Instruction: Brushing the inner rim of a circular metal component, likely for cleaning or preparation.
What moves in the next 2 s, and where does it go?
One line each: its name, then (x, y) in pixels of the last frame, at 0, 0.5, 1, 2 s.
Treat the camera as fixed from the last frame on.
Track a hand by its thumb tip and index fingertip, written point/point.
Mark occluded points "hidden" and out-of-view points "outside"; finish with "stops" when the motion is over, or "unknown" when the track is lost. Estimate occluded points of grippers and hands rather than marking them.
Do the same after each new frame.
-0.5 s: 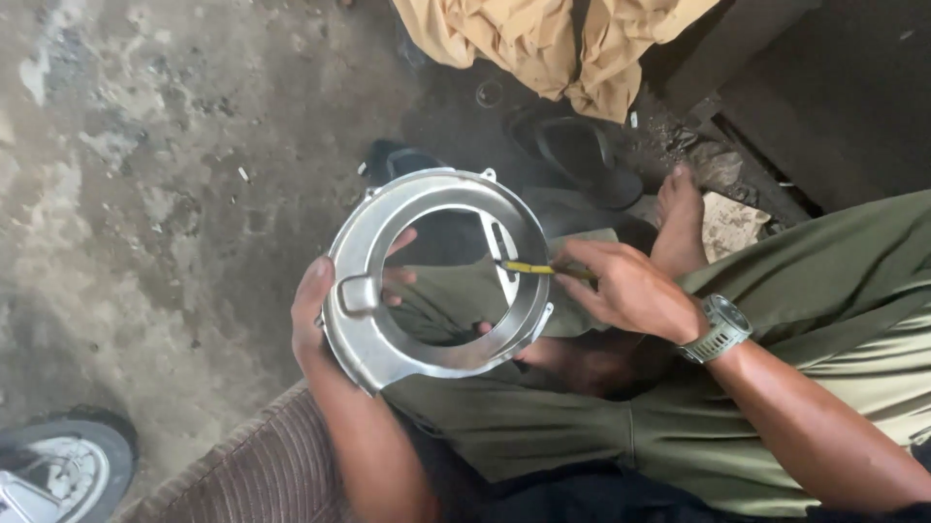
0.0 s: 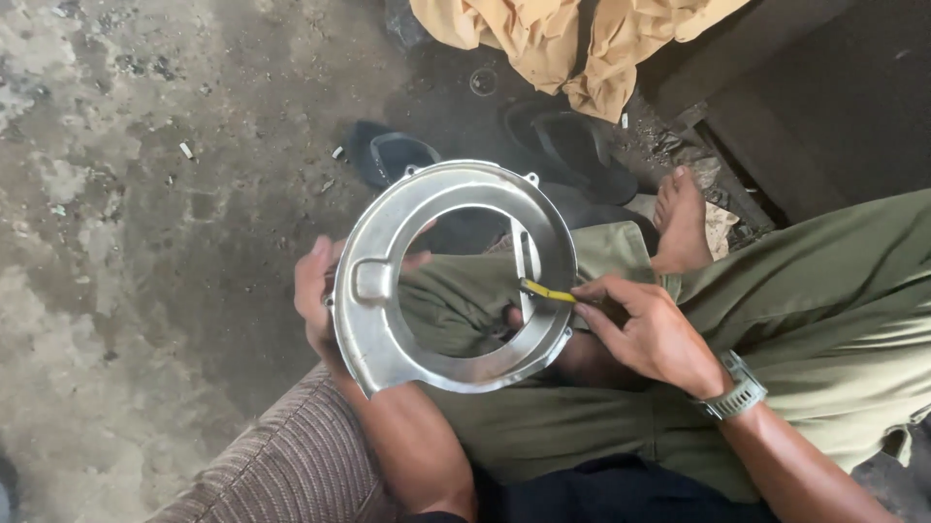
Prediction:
circular silver metal housing: (452, 276) (466, 289) (537, 196) (500, 176)
small yellow-handled brush: (559, 295) (587, 267) (646, 222) (588, 252)
left hand: (329, 234)/(380, 223) (360, 263)/(414, 211) (354, 270)/(444, 176) (440, 237)/(433, 191)
right hand: (581, 311)/(573, 298) (570, 288)/(604, 233) (636, 236)/(629, 234) (622, 273)/(603, 247)

